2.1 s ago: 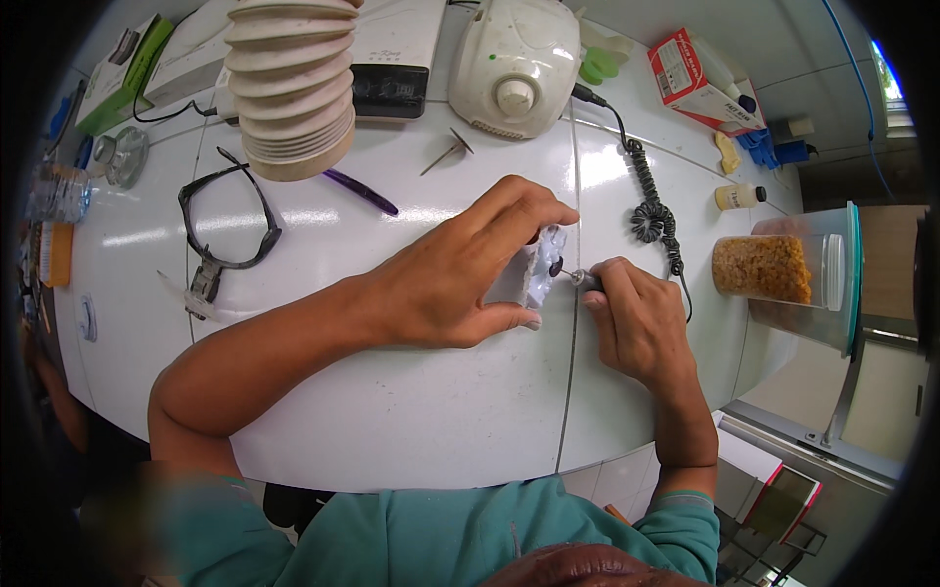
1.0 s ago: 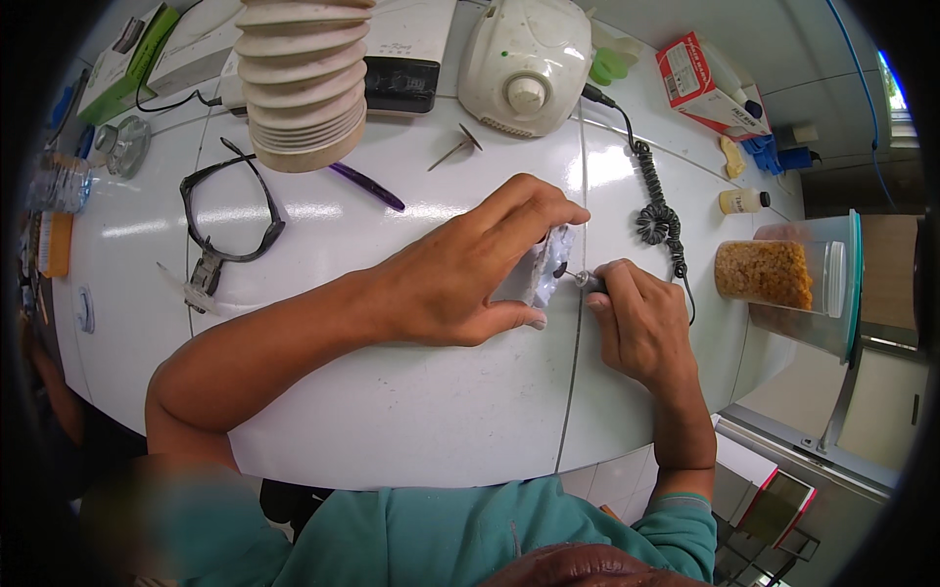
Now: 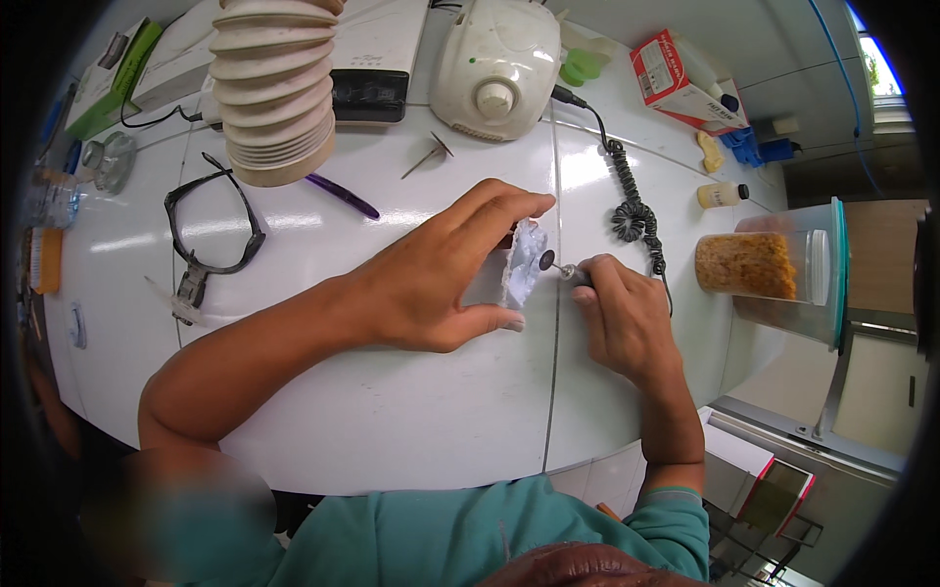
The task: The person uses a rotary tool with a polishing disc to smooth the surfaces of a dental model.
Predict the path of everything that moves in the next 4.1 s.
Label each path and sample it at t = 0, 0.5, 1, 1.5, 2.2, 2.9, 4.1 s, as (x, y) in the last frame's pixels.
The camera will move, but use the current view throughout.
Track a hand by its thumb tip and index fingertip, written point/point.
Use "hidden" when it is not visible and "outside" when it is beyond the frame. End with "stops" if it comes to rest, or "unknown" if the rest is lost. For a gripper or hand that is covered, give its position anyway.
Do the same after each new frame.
left hand: (507, 323)/(552, 207) (499, 312)/(534, 198) (504, 318)/(528, 212) (510, 317)/(533, 217) (513, 321)/(533, 216) (514, 319)/(535, 217) (514, 316)/(544, 215)

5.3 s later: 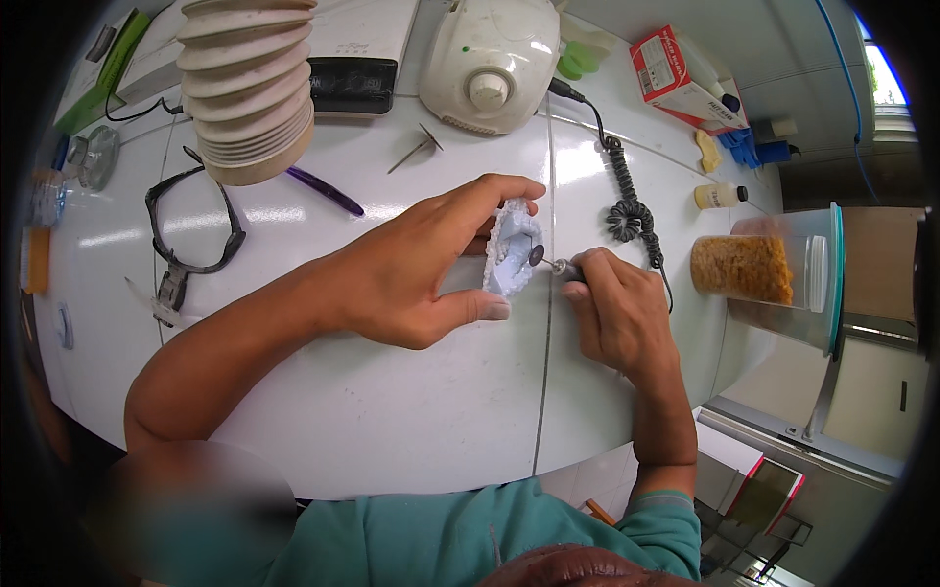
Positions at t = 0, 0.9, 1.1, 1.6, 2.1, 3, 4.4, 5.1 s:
left hand: (491, 308)/(538, 190) (490, 310)/(540, 194) (489, 311)/(541, 194) (488, 311)/(541, 193) (489, 312)/(543, 193) (502, 309)/(540, 184) (517, 285)/(545, 190) (515, 281)/(543, 193)

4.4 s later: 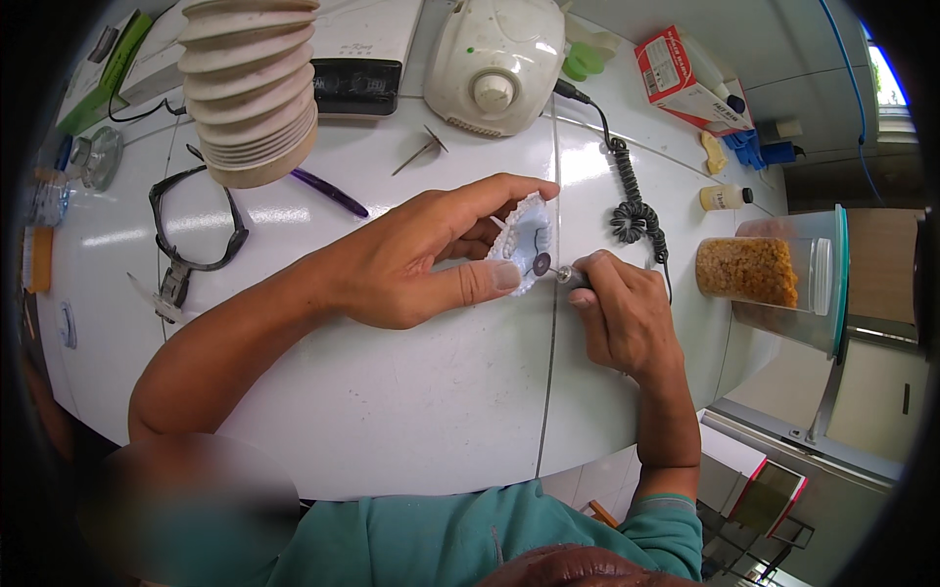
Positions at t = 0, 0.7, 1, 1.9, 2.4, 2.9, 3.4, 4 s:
left hand: (522, 287)/(549, 192) (519, 283)/(548, 194) (524, 284)/(549, 195) (521, 232)/(544, 200) (521, 237)/(542, 209) (526, 241)/(546, 214) stops

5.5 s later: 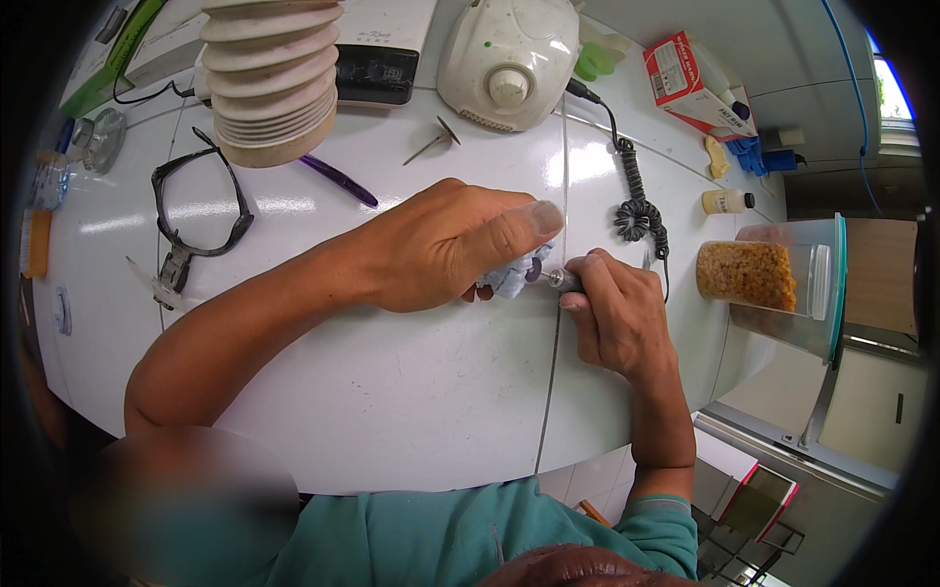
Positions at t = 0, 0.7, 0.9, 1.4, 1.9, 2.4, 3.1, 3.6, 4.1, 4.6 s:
left hand: (558, 209)/(540, 241) (560, 210)/(541, 240) (559, 214)/(539, 239) (562, 215)/(539, 237) (558, 217)/(537, 237) (563, 217)/(536, 240) stops

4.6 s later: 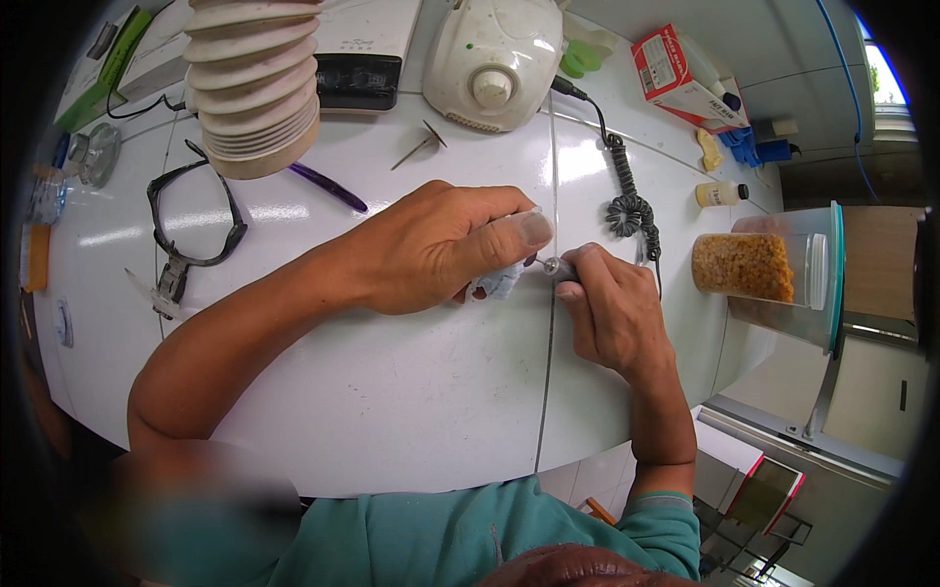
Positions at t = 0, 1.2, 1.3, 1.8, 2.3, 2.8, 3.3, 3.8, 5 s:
pale blue dental model: (496, 279) (498, 269) (497, 269) (499, 268) (505, 261) (504, 256) (504, 258) (503, 256) (528, 205)
rotary handpiece with polishing disc: (562, 270) (556, 273) (556, 273) (555, 274) (560, 277) (557, 277) (556, 276) (556, 275) (605, 250)
left hand: (552, 220)/(529, 241) (542, 209)/(531, 233) (546, 209)/(529, 233) (549, 209)/(529, 233) (546, 208)/(534, 229) (531, 214)/(533, 222) (539, 207)/(537, 222) (536, 206)/(537, 224) (494, 208)/(512, 142)
right hand: (551, 282)/(573, 277) (546, 286)/(570, 279) (546, 286)/(569, 278) (544, 286)/(568, 280) (547, 288)/(572, 283) (548, 291)/(567, 281) (547, 290)/(566, 280) (547, 288)/(566, 278) (539, 261)/(566, 231)

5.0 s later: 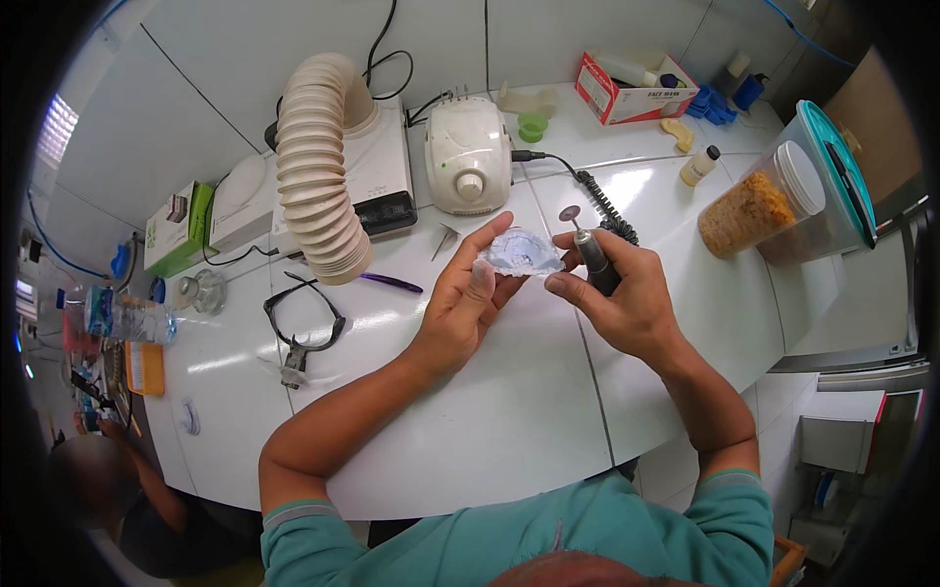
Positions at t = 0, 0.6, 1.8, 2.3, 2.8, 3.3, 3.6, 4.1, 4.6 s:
pale blue dental model: (521, 252) (548, 279) (545, 289) (547, 292) stops
rotary handpiece with polishing disc: (595, 261) (629, 258) (573, 286) (580, 288) (591, 287) (592, 286) (593, 287) (592, 286) (606, 281)
left hand: (485, 262)/(500, 214) (528, 299)/(523, 233) (542, 321)/(536, 256) (547, 325)/(540, 261) (548, 322)/(552, 254) (547, 319)/(553, 253) stops
right hand: (544, 288)/(564, 259) (583, 274)/(587, 247) (576, 300)/(578, 274) (580, 303)/(580, 276) (587, 301)/(591, 275) (588, 299)/(590, 272) (590, 299)/(592, 275) (589, 300)/(590, 273) (594, 292)/(600, 264)

